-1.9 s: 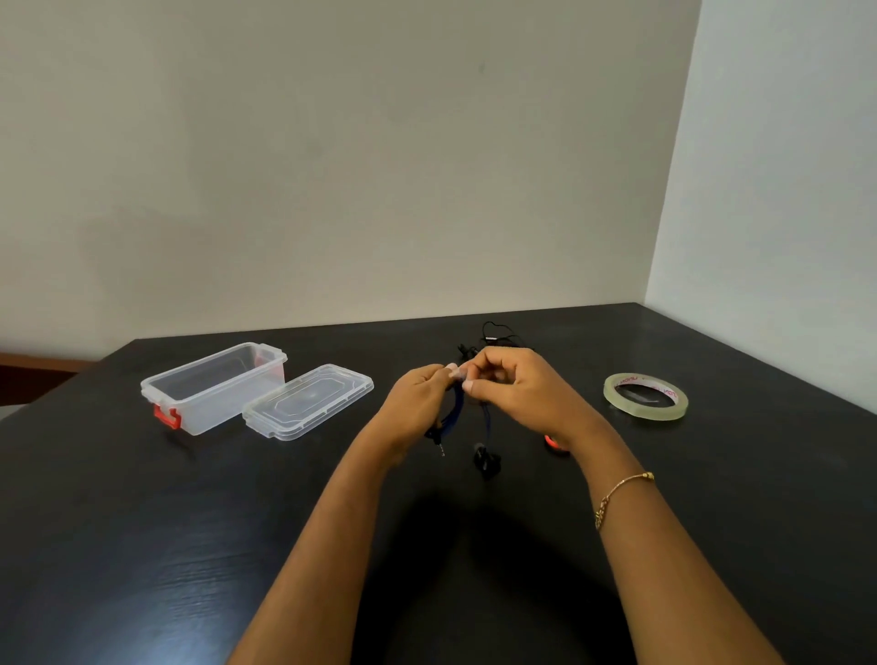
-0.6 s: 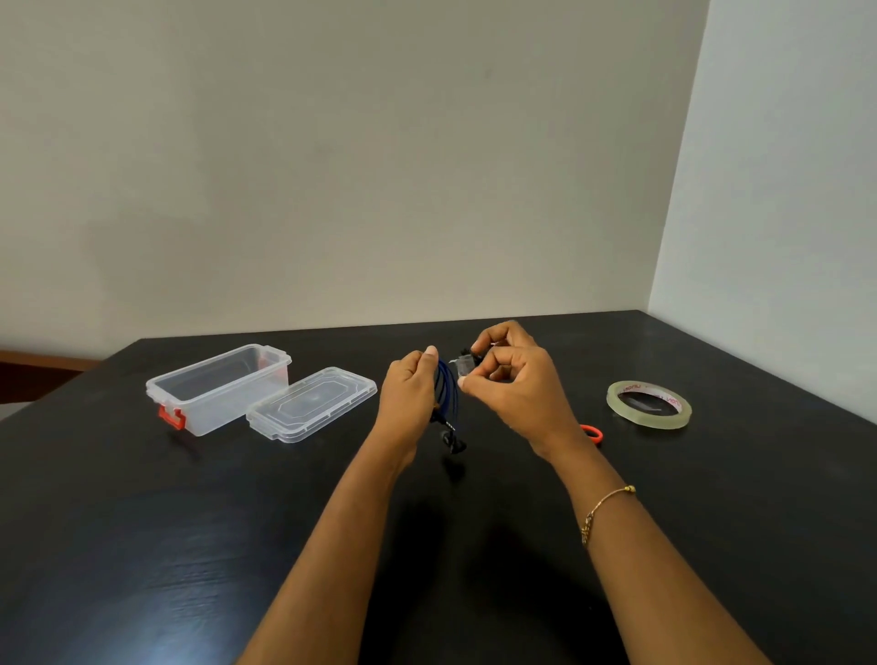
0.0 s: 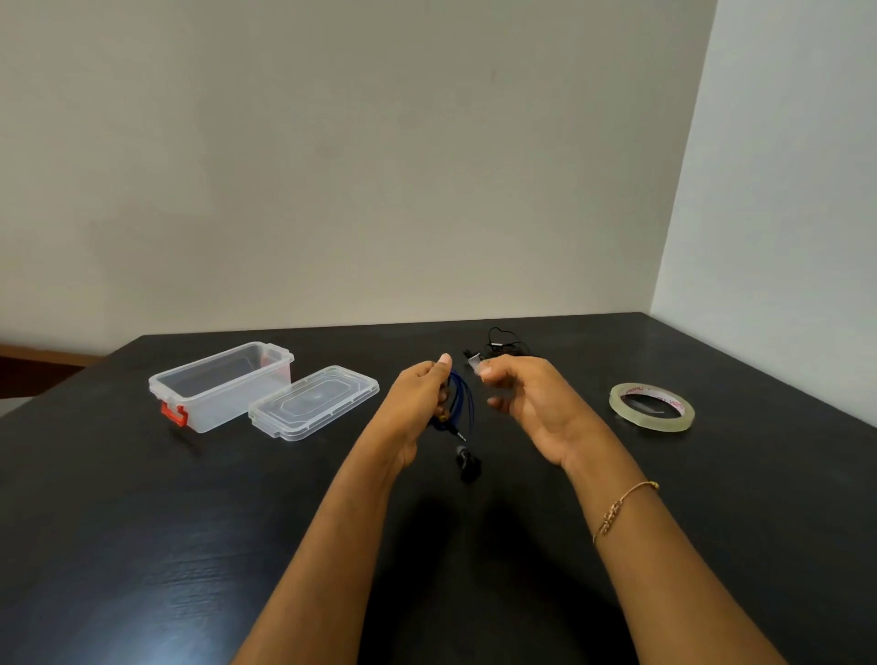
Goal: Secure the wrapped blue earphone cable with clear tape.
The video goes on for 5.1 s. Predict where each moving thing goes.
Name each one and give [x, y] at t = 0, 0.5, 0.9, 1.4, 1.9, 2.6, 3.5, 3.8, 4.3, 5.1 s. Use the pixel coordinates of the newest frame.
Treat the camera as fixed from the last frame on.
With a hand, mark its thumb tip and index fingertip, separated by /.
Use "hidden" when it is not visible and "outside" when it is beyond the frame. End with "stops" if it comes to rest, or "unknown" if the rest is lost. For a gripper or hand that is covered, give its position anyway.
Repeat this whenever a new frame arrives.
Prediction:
blue earphone cable: [459, 402] [459, 389] [456, 382] [451, 376] [451, 367] [432, 375] [432, 373] [442, 378] [460, 391] [465, 403]
piece of clear tape: [476, 363] [475, 370] [477, 369] [475, 370] [476, 361] [448, 378] [456, 367] [465, 370] [483, 371] [468, 373]
left hand: [449, 353]/[449, 382] [438, 341]/[459, 364] [471, 359]/[473, 368] [471, 368]/[459, 356] [474, 364]/[468, 354] [442, 374]/[439, 363] [440, 368]/[435, 355] [448, 371]/[445, 359] [457, 364]/[464, 371] [458, 364]/[462, 381]
right hand: [479, 374]/[477, 376] [479, 378]/[478, 389] [480, 378]/[477, 390] [479, 373]/[478, 383] [477, 359]/[469, 361] [514, 354]/[512, 362] [477, 361]/[472, 344] [489, 359]/[483, 350] [504, 350]/[495, 343] [463, 372]/[474, 350]

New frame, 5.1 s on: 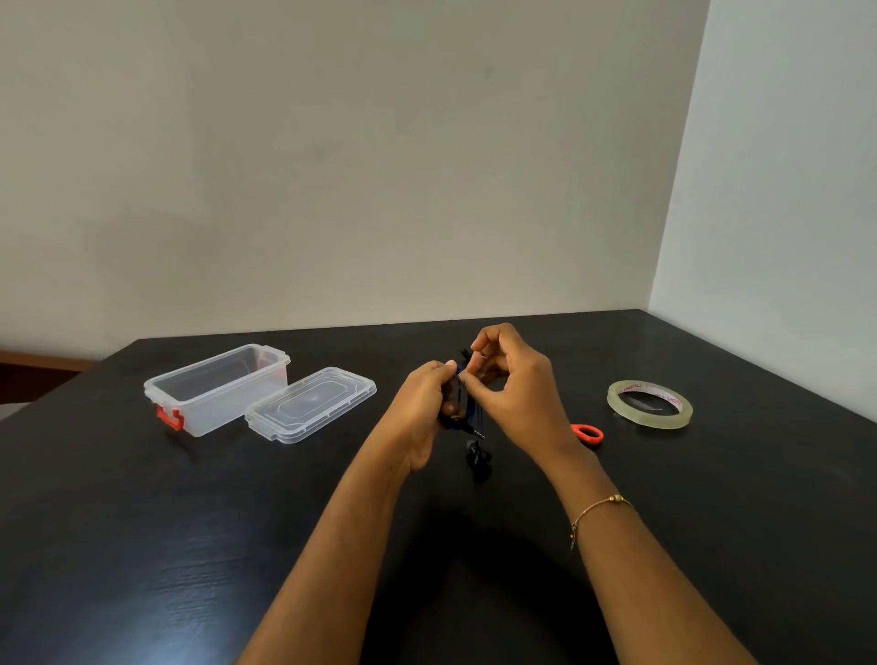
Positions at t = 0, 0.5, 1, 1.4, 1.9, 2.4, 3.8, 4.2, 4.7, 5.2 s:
blue earphone cable: [462, 403] [460, 405] [456, 409] [453, 403] [449, 413] [451, 401] [463, 393] [461, 395] [450, 386] [456, 380]
left hand: [454, 364]/[458, 381] [456, 368]/[463, 382] [455, 373]/[464, 393] [453, 367]/[443, 383] [451, 380]/[439, 395] [454, 353]/[455, 378] [450, 339]/[473, 372] [441, 333]/[466, 359] [432, 329]/[458, 355] [426, 325]/[463, 353]
right hand: [459, 372]/[470, 350] [463, 379]/[463, 352] [461, 382]/[483, 343] [465, 380]/[493, 341] [453, 396]/[468, 353] [450, 384]/[461, 374] [440, 392]/[425, 384] [448, 373]/[439, 373] [460, 370]/[437, 370] [462, 364]/[455, 361]

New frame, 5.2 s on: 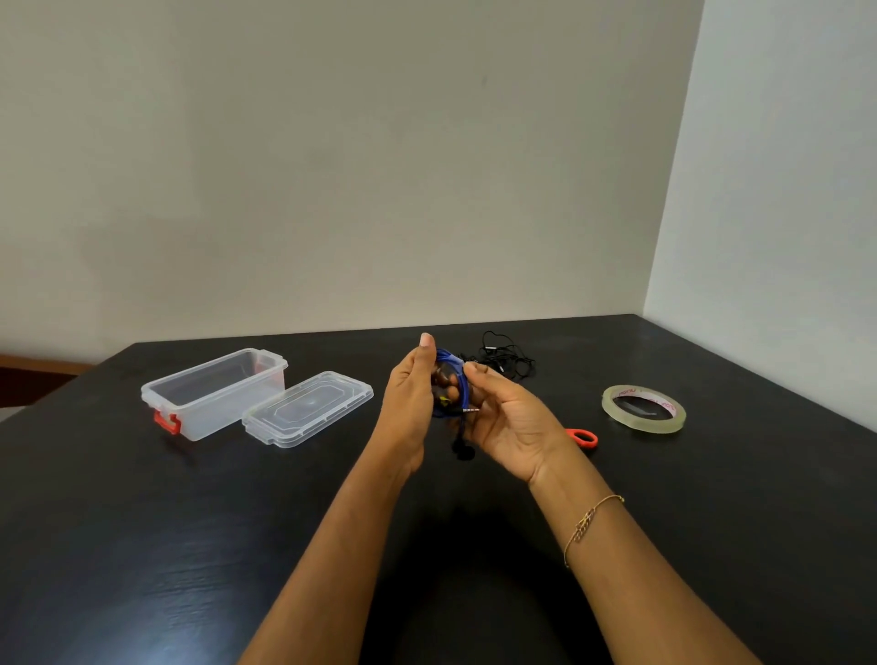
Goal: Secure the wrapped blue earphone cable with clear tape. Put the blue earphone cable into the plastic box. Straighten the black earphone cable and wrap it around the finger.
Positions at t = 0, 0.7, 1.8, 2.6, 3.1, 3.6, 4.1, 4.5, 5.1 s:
blue earphone cable: [452, 385] [438, 381] [393, 392] [194, 367] [215, 402] [210, 409] stops
piece of clear tape: [458, 363] [443, 360] [391, 367] hidden hidden hidden hidden hidden hidden
black earphone cable: [500, 358] [500, 358] [500, 358] [500, 358] [500, 358] [500, 358] [430, 383] [428, 429] [417, 416]
left hand: [424, 331]/[460, 358] [411, 335]/[443, 356] [368, 374]/[387, 378] [174, 358]/[163, 367] [184, 381]/[173, 392] [391, 349]/[388, 353] [401, 379]/[405, 355] [411, 436]/[409, 414] [389, 445]/[359, 394]
right hand: [459, 369]/[451, 367] [444, 369]/[441, 362] [407, 389]/[414, 383] [216, 364]/[214, 368] [219, 384]/[226, 381] [426, 375]/[427, 356] [447, 380]/[433, 371] [445, 397]/[432, 385] [483, 399]/[458, 402]

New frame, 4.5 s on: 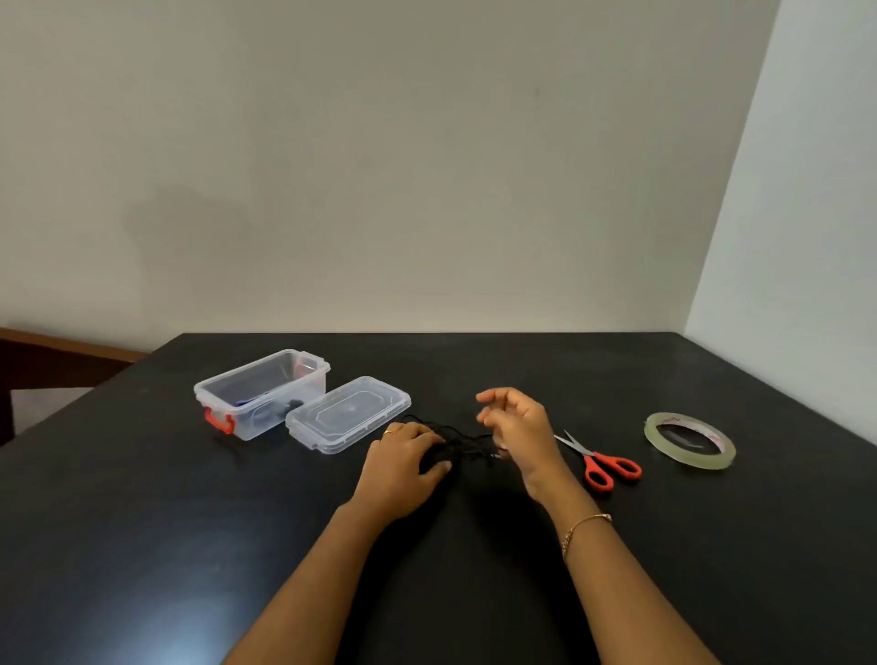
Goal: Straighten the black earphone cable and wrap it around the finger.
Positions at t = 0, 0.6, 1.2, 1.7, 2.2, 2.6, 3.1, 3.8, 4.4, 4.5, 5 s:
black earphone cable: [463, 444] [451, 430] [464, 443] [467, 445] [460, 447] [461, 435] [446, 440] [458, 430] [447, 430] [447, 431] [458, 435]
left hand: [450, 454]/[446, 430] [427, 461]/[398, 406] [424, 437]/[421, 398] [430, 444]/[449, 416] [460, 458]/[463, 437] [429, 415]/[432, 421] [444, 423]/[451, 406] [423, 426]/[427, 424] [433, 417]/[435, 418] [429, 412]/[431, 414] [423, 406]/[425, 410]
right hand: [486, 418]/[474, 405] [523, 421]/[498, 422] [506, 428]/[484, 433] [487, 409]/[513, 436] [474, 463]/[463, 447] [507, 441]/[485, 434] [449, 419]/[442, 414] [485, 412]/[474, 427] [444, 441]/[445, 449] [443, 434]/[442, 440] [495, 399]/[467, 403]

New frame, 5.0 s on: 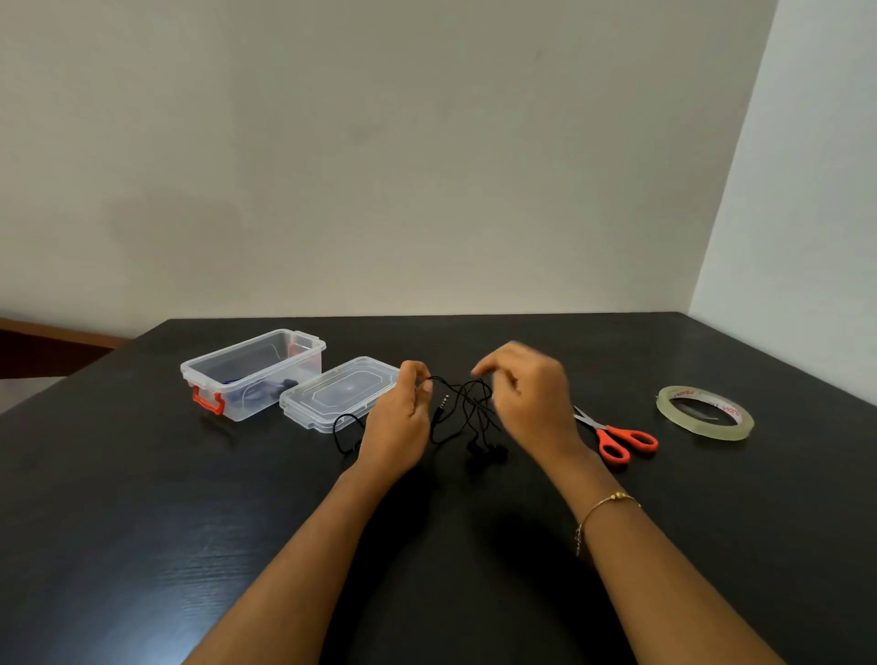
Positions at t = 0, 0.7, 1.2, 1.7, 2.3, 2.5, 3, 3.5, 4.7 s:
black earphone cable: [465, 410] [457, 384] [400, 400] [392, 400] [370, 389] [385, 410] [444, 408] [469, 383] [445, 372]
left hand: [429, 375]/[431, 380] [385, 365]/[389, 367] [337, 364]/[348, 362] [359, 366]/[368, 355] [322, 361]/[324, 367] [323, 363]/[344, 369] [415, 393]/[412, 363] [450, 377]/[469, 356] [436, 379]/[393, 331]
right hand: [506, 366]/[476, 370] [515, 366]/[507, 369] [558, 355]/[559, 377] [412, 453]/[421, 447] [568, 413]/[574, 410] [587, 397]/[577, 406] [516, 387]/[510, 401] [498, 358]/[495, 403] [489, 375]/[495, 396]

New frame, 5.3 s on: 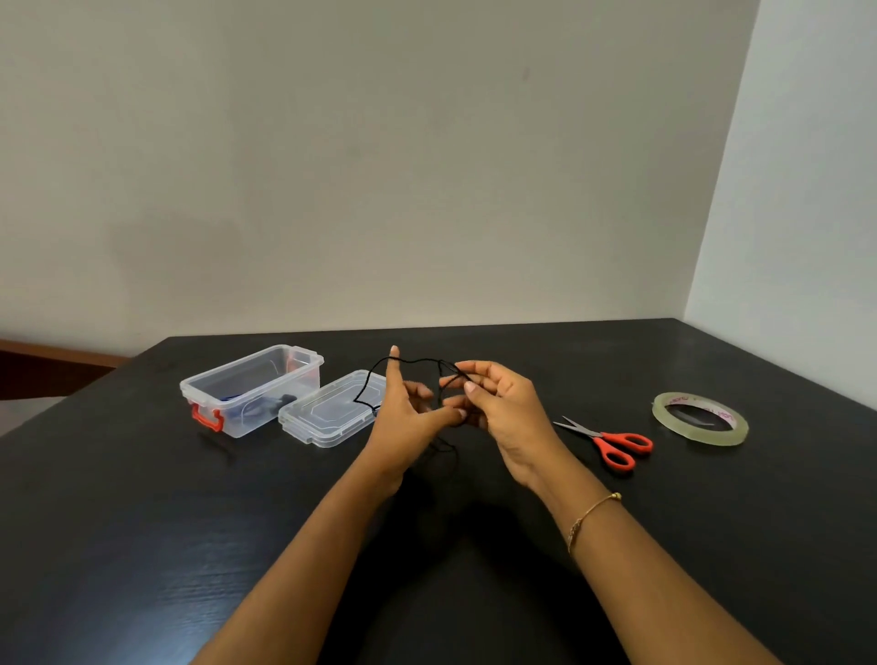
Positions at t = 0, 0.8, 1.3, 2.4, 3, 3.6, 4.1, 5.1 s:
black earphone cable: [437, 380] [464, 401] [474, 418] [440, 431] [445, 403] [377, 360] [445, 390] [470, 402]
left hand: [460, 410]/[403, 344] [398, 369]/[386, 336] [395, 369]/[400, 406] [384, 372]/[404, 376] [430, 371]/[455, 356] [344, 339]/[346, 320] [452, 399]/[425, 337] [467, 387]/[484, 394]
right hand: [469, 384]/[452, 367] [503, 372]/[501, 339] [503, 391]/[524, 336] [480, 449]/[476, 430] [420, 393]/[405, 395] [522, 410]/[485, 384] [457, 377]/[449, 374] [489, 354]/[483, 342]

